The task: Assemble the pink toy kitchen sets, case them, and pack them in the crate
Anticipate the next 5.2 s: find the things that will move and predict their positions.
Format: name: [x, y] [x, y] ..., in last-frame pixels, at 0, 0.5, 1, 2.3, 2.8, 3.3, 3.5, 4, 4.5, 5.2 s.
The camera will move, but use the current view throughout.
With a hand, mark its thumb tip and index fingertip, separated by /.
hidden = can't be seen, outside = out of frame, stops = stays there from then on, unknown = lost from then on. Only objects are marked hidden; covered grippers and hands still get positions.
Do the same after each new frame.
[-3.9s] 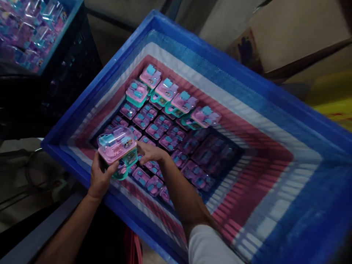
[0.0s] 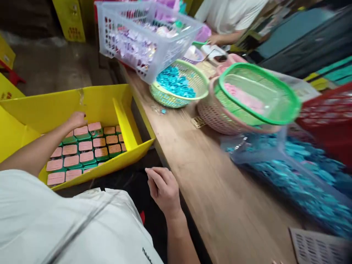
teal toy kitchen with pink top: hidden hidden hidden [136, 121] [244, 179] [264, 185] [261, 183] [246, 171] [235, 173] [235, 173]
teal toy kitchen with pink top: hidden hidden hidden hidden hidden [194, 133] [207, 137] [212, 149] [207, 143] [207, 143]
left hand: [93, 123]/[90, 121] [89, 135]/[86, 128] [100, 133]/[95, 126] unknown
right hand: [151, 175]/[142, 167] [104, 121]/[102, 123] [107, 129]/[104, 126] [146, 135]/[165, 104] [235, 185]/[276, 183] [258, 197]/[299, 191] [261, 194]/[298, 190] [250, 178]/[263, 176] [240, 190]/[279, 191] [91, 130]/[89, 128]

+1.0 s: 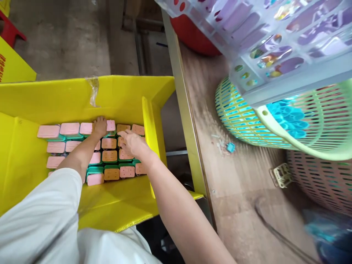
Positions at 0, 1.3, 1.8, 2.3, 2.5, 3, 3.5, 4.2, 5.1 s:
teal toy kitchen with pink top: hidden [202, 199] outside outside outside outside outside stops
teal toy kitchen with pink top: hidden hidden hidden [307, 231] [328, 240] [320, 253] [331, 260] stops
right hand: [122, 143]/[118, 135] [220, 238]/[337, 214] outside outside outside outside outside [100, 147]/[97, 141] unknown

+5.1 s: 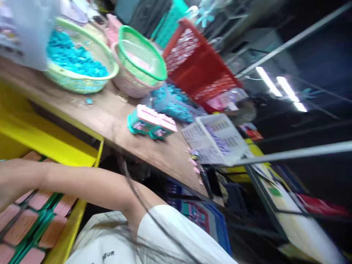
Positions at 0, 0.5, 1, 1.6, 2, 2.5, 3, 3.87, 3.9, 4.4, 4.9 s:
teal toy kitchen with pink top: [163, 127] [163, 127] [163, 127] [163, 127] [167, 119] [159, 120] [164, 119] [181, 115] [183, 116] [204, 114] [204, 114]
teal toy kitchen with pink top: hidden [204, 155] [191, 157] [194, 154] [209, 155] [204, 156] [204, 156] [204, 156] [204, 156] [205, 154] [198, 136]
teal toy kitchen with pink top: hidden hidden [207, 165] [207, 154] [211, 150] [186, 132] [181, 126] [180, 134] [181, 133] [185, 129] [176, 125]

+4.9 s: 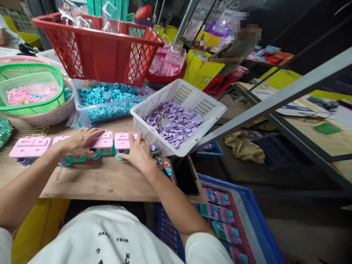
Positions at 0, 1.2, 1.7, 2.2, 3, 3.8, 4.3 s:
right hand: [116, 154]/[129, 133] [163, 114]/[158, 108] unknown

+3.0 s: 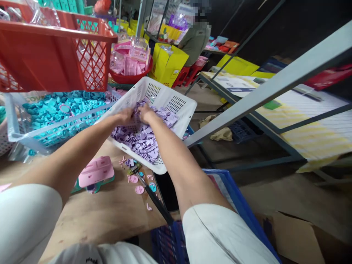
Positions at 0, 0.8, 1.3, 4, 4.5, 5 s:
small purple plastic part: hidden hidden [86, 213] hidden hidden [100, 163]
right hand: [140, 115]/[138, 112] [111, 198]/[109, 198] [85, 210]/[87, 200] unknown

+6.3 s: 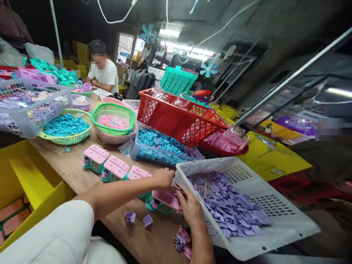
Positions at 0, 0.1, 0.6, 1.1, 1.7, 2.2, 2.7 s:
teal toy kitchen with pink top: [164, 202] [173, 200] [161, 194] stops
teal toy kitchen with pink top: [139, 178] [139, 178] [139, 178] [139, 178] [144, 177] [144, 186] [140, 179]
small purple plastic part: [147, 220] [147, 220] [147, 221] [158, 203] [156, 175] [150, 174] [151, 170]
right hand: [176, 189]/[174, 184] [175, 199]/[177, 189] [145, 221]/[145, 212] [169, 203]/[157, 204] [155, 174]/[155, 180] [149, 172]/[148, 171] [152, 167]/[151, 170]

